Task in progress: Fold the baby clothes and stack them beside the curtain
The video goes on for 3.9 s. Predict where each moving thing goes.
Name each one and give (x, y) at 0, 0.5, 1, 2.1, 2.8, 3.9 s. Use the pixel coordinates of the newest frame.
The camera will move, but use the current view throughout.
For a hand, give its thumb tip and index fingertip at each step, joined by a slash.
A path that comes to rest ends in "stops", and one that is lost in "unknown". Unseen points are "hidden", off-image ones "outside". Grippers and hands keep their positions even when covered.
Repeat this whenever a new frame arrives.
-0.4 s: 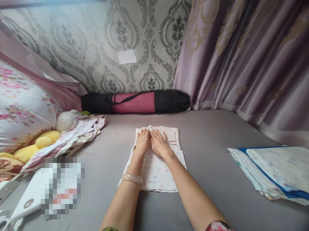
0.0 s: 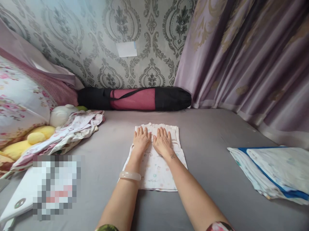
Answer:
left hand: (150, 133)/(146, 128) (153, 134)/(151, 128) (152, 133)/(147, 128) (149, 132)/(144, 127) (144, 158)/(145, 146) (142, 192)/(144, 188)
right hand: (154, 136)/(157, 129) (155, 135)/(155, 128) (159, 134)/(162, 127) (165, 132)/(168, 127) (163, 155)/(162, 144) (164, 190)/(158, 179)

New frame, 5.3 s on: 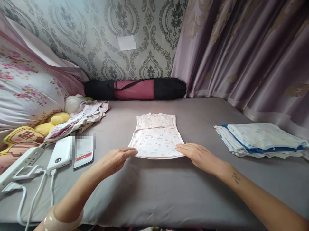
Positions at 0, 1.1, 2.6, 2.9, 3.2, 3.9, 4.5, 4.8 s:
left hand: (123, 157)/(138, 153) (137, 124)/(139, 126) (157, 130)/(155, 124) (157, 131)/(156, 124) (157, 131)/(154, 124) (148, 130)/(144, 124) (147, 129)/(142, 124) (148, 127)/(144, 122)
right hand: (191, 153)/(174, 152) (180, 124)/(180, 126) (160, 130)/(158, 123) (159, 131)/(158, 124) (161, 131)/(160, 124) (169, 129)/(174, 123) (169, 129)/(174, 123) (166, 128)/(170, 121)

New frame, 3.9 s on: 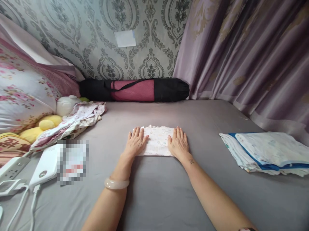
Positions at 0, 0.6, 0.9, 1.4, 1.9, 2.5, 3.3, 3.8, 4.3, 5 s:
left hand: (147, 137)/(142, 129) (146, 135)/(141, 129) (147, 134)/(142, 127) (151, 136)/(146, 129) (157, 136)/(155, 131) (132, 123)/(138, 125) (124, 124)/(132, 126) (118, 124)/(126, 126) (116, 124)/(124, 125) (110, 123)/(118, 125)
right hand: (170, 137)/(175, 129) (169, 136)/(175, 129) (167, 136)/(171, 127) (164, 137)/(167, 129) (162, 138)/(163, 130) (152, 137)/(156, 129) (143, 137)/(146, 128) (137, 138)/(141, 129) (134, 138)/(137, 129) (128, 140)/(131, 131)

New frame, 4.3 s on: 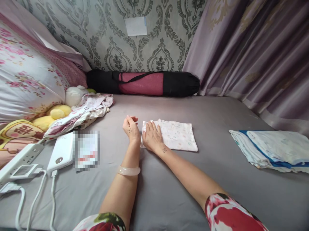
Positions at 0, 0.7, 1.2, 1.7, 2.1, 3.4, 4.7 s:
left hand: (128, 116)/(135, 118) (122, 115)/(129, 117) (123, 115)/(130, 117) (124, 116)/(131, 117) (125, 116)/(131, 117) (158, 125)/(158, 123) (162, 128)/(159, 122)
right hand: (144, 131)/(146, 122) (138, 132)/(141, 124) (144, 132)/(146, 124) (154, 131)/(155, 123) (163, 132)/(163, 123) (175, 132)/(177, 123) (177, 130)/(178, 122)

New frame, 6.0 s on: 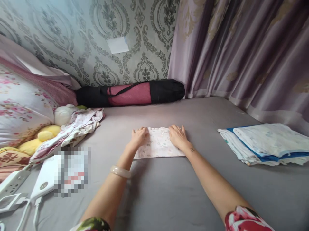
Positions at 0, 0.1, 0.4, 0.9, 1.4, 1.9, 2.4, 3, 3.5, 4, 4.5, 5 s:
white printed baby shirt: (159, 142) (159, 142) (158, 142) (158, 141) (158, 121) (158, 142) stops
left hand: (147, 134)/(148, 131) (145, 133)/(147, 130) (145, 134)/(146, 133) (143, 132)/(141, 132) (139, 118)/(141, 117) (139, 154)/(147, 153) (153, 137)/(154, 130) (157, 138)/(155, 132) (154, 137)/(152, 132) (152, 138)/(148, 132) (149, 138)/(143, 132) (148, 138)/(142, 132)
right hand: (171, 131)/(168, 131) (171, 130)/(169, 131) (170, 131)/(169, 129) (173, 128)/(173, 127) (180, 116)/(175, 114) (187, 149)/(179, 150) (162, 140)/(160, 132) (161, 140)/(158, 132) (158, 139)/(157, 131) (161, 138)/(162, 130) (165, 136)/(168, 129) (171, 134)/(173, 127)

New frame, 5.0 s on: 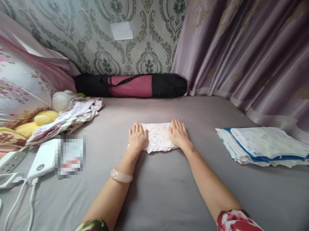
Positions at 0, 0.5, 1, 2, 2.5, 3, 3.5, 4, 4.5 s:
left hand: (146, 130)/(141, 125) (146, 133)/(141, 126) (144, 134)/(141, 128) (132, 129)/(134, 127) (129, 129)/(131, 127) (122, 129)/(125, 126) (125, 130)/(127, 127) (142, 136)/(145, 130) (148, 137)/(146, 130)
right hand: (169, 129)/(172, 122) (167, 129)/(170, 122) (163, 129)/(165, 123) (147, 133)/(151, 125) (139, 133)/(143, 125) (128, 134)/(133, 126) (138, 132)/(141, 124) unknown

